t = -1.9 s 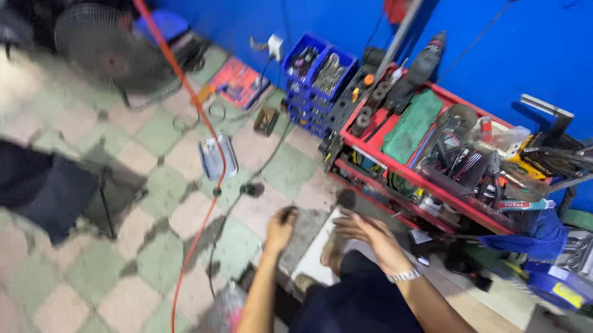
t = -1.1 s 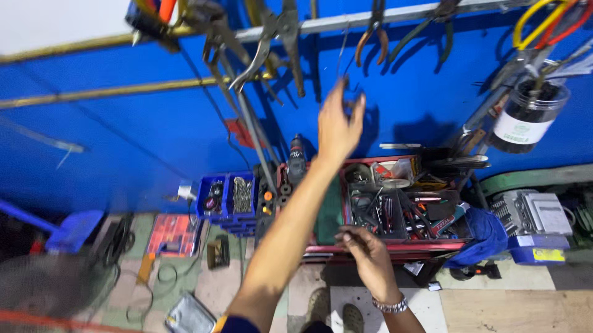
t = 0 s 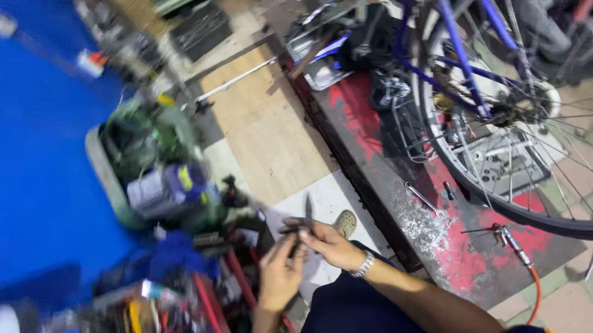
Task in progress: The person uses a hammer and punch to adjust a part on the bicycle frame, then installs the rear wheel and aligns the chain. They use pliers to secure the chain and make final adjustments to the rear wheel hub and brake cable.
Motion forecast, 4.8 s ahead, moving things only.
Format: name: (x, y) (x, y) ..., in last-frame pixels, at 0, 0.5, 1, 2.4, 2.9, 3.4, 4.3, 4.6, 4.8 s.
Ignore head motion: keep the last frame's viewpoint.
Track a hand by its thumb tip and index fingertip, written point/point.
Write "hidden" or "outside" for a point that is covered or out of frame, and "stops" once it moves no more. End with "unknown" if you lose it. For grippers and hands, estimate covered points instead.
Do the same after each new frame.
needle-nose pliers with orange handles: (304, 225) (415, 167) (404, 145) (415, 117) (416, 116) (419, 116) (417, 121) stops
rusty bicycle chain: (463, 100) (463, 100) (475, 77) (466, 105) (467, 105) (469, 108) stops
left hand: (299, 246)/(295, 232) (408, 102)/(411, 91) (458, 91)/(472, 86) (448, 101)/(446, 106) (449, 102)/(448, 107) (449, 103)/(450, 108) stops
right hand: (300, 238)/(286, 224) (401, 173)/(387, 171) (409, 135)/(389, 130) (419, 118)/(395, 105) (421, 118)/(396, 105) (417, 121)/(399, 103) (415, 125)/(396, 113) stops

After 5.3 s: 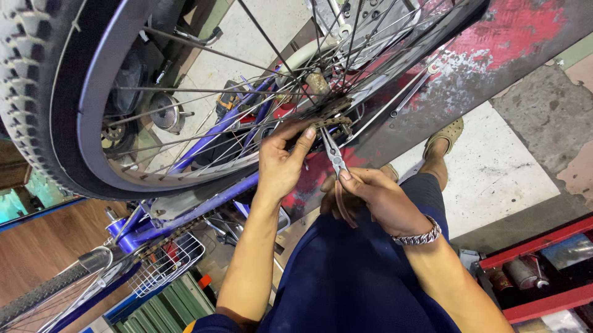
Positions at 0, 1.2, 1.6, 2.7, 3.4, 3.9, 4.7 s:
needle-nose pliers with orange handles: (338, 168) (343, 166) (343, 166) (423, 139) (322, 122) (323, 118) (331, 126)
rusty bicycle chain: (327, 122) (330, 125) (331, 127) (321, 129) (305, 130) (310, 130) (316, 136)
left hand: (313, 131)/(315, 121) (315, 137)/(318, 125) (314, 138)/(317, 125) (304, 136)/(299, 129) (296, 140)/(292, 128) (295, 138)/(292, 128) (299, 144)/(295, 134)
right hand: (345, 170)/(327, 191) (345, 171)/(346, 196) (335, 178)/(348, 198) (410, 144)/(407, 153) (325, 137)/(316, 115) (323, 133)/(315, 114) (329, 137)/(318, 118)

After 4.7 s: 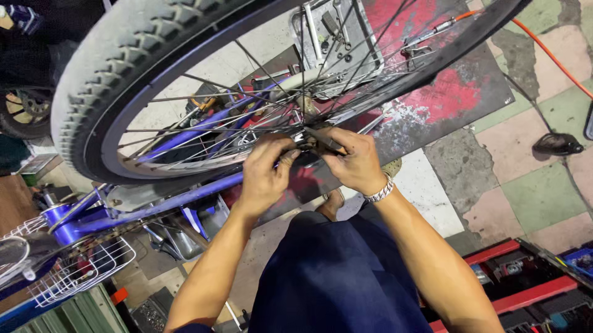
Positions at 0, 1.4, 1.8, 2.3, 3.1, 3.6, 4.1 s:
needle-nose pliers with orange handles: (327, 142) (325, 142) (323, 140) (443, 144) (547, 219) (539, 208) (511, 142)
metal tray with wrenches and nuts: (337, 46) (337, 46) (337, 46) (337, 46) (356, 45) (350, 53) (386, 58)
left hand: (296, 154)/(294, 144) (298, 154)/(301, 142) (305, 158)/(303, 151) (379, 183)/(379, 180) (381, 88)/(384, 90) (392, 86)/(394, 89) (441, 123)/(440, 127)
right hand: (323, 151)/(317, 132) (326, 155)/(322, 139) (326, 150)/(322, 135) (413, 146)/(418, 147) (521, 230)/(525, 228) (522, 214)/(522, 215) (496, 148)/(496, 146)

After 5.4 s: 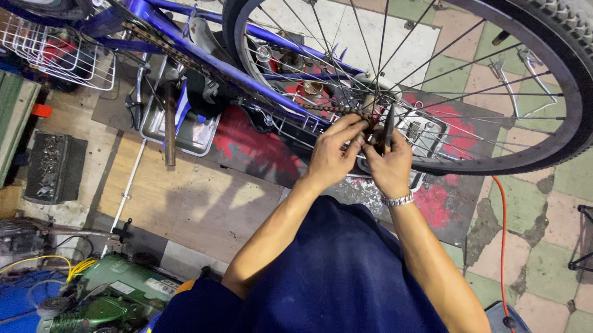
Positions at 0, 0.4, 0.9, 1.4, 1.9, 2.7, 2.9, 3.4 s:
needle-nose pliers with orange handles: (388, 130) (405, 119) (410, 120) (409, 117) (398, 117) (379, 136) (355, 171) (327, 169)
rusty bicycle chain: (341, 110) (345, 108) (347, 108) (346, 109) (346, 122) (349, 134) (339, 137) (334, 142)
left hand: (357, 138)/(362, 121) (347, 123)/(356, 114) (341, 124)/(351, 112) (345, 126)/(349, 113) (358, 135)/(357, 133) (338, 138)/(349, 126) (334, 139)/(344, 129) (330, 142)/(342, 135)
right hand: (363, 142)/(373, 132) (376, 136)/(386, 135) (379, 137)/(390, 136) (378, 135)/(390, 136) (368, 133)/(379, 133) (359, 148)/(367, 140) (346, 179)/(345, 180) (317, 177)/(317, 181)

